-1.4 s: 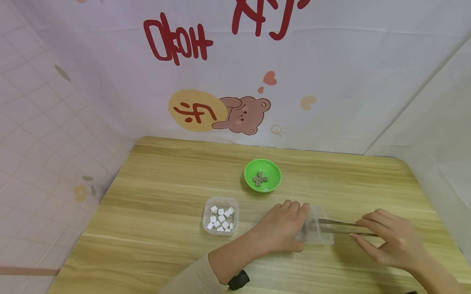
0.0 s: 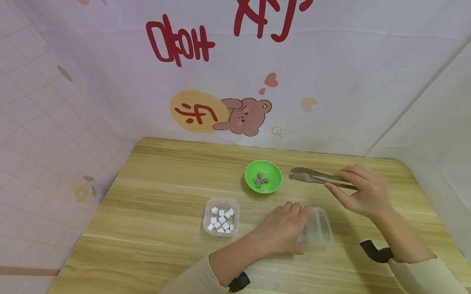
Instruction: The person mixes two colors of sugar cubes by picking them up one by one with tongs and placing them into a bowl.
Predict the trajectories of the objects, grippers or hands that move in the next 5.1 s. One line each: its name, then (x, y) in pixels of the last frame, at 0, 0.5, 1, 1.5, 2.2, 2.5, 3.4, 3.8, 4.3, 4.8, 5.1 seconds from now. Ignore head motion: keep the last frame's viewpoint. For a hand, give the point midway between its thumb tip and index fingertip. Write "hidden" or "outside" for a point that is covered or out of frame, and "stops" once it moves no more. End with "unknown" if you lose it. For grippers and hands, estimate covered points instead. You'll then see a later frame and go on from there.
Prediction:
metal tongs: (325, 178) (307, 176) (338, 183) (367, 206) (363, 227) (346, 228) (337, 228) (343, 228) (359, 229) (367, 215) (357, 195)
brown sugar cube: (291, 175) (265, 178) stops
brown sugar cube: hidden hidden hidden hidden hidden hidden hidden hidden hidden (328, 204) (319, 185)
right hand: (334, 182) (313, 178) (347, 186) (379, 211) (374, 232) (357, 234) (350, 231) (353, 233) (371, 235) (385, 224) (373, 201)

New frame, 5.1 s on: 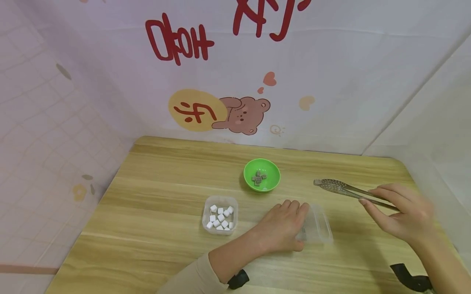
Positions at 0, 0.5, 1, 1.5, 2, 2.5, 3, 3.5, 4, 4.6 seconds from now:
metal tongs: (354, 192) (320, 173) (312, 178) (335, 187) (360, 203) (358, 221) (343, 228) (335, 228) (334, 228) (348, 228)
brown sugar cube: (316, 182) (286, 166) (264, 181) stops
right hand: (370, 198) (329, 176) (319, 182) (345, 190) (373, 207) (371, 226) (355, 232) (346, 232) (346, 232) (356, 233)

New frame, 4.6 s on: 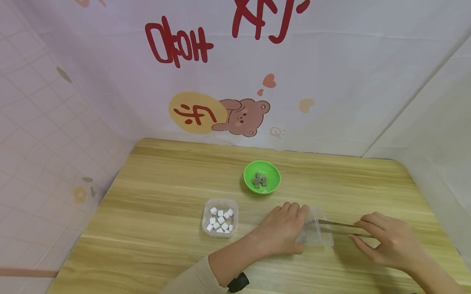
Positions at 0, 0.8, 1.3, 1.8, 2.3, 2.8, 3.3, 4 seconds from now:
metal tongs: (349, 230) (364, 216) (342, 190) (305, 179) (313, 179) (340, 190) (365, 211) (358, 222)
brown sugar cube: hidden (326, 206) (306, 183) (275, 177) (261, 187) stops
right hand: (357, 236) (380, 223) (354, 195) (314, 181) (321, 183) (350, 193) (377, 216) (370, 228)

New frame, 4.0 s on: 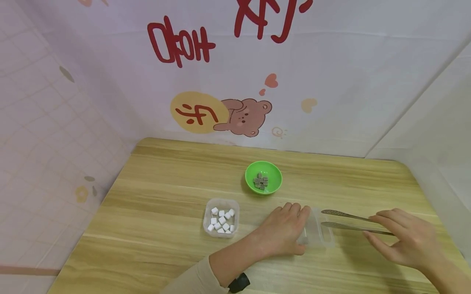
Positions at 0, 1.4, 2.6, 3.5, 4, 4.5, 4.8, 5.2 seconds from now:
metal tongs: (360, 224) (336, 222) (355, 203) (306, 179) (316, 180) (340, 186) (358, 200) (370, 211)
brown sugar cube: hidden hidden (319, 196) (276, 177) (267, 187) stops
right hand: (372, 229) (347, 227) (367, 209) (313, 182) (322, 182) (348, 188) (368, 202) (382, 216)

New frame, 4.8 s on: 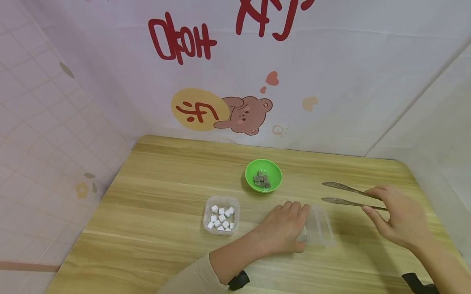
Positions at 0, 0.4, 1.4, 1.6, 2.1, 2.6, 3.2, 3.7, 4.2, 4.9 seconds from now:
metal tongs: (358, 198) (370, 210) (340, 222) (335, 221) (330, 221) (345, 221) (361, 218) (345, 200) (313, 175) (314, 177)
brown sugar cube: hidden hidden hidden hidden hidden hidden (324, 212) (310, 194) (282, 172) (270, 179)
right hand: (368, 201) (381, 215) (352, 225) (347, 224) (343, 224) (355, 225) (377, 225) (360, 205) (322, 178) (320, 179)

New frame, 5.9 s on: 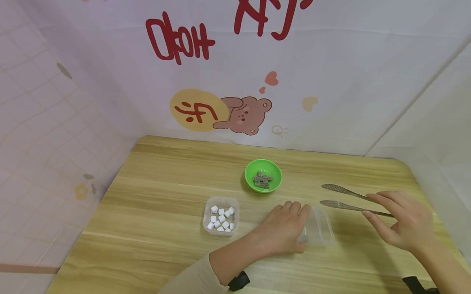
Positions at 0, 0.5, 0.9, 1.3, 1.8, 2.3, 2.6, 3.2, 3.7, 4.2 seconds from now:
metal tongs: (359, 203) (367, 217) (363, 224) (345, 229) (335, 229) (338, 228) (337, 226) (331, 224) (343, 222) (364, 219)
right hand: (371, 207) (380, 222) (375, 229) (357, 233) (350, 231) (351, 230) (349, 230) (344, 228) (355, 227) (382, 227)

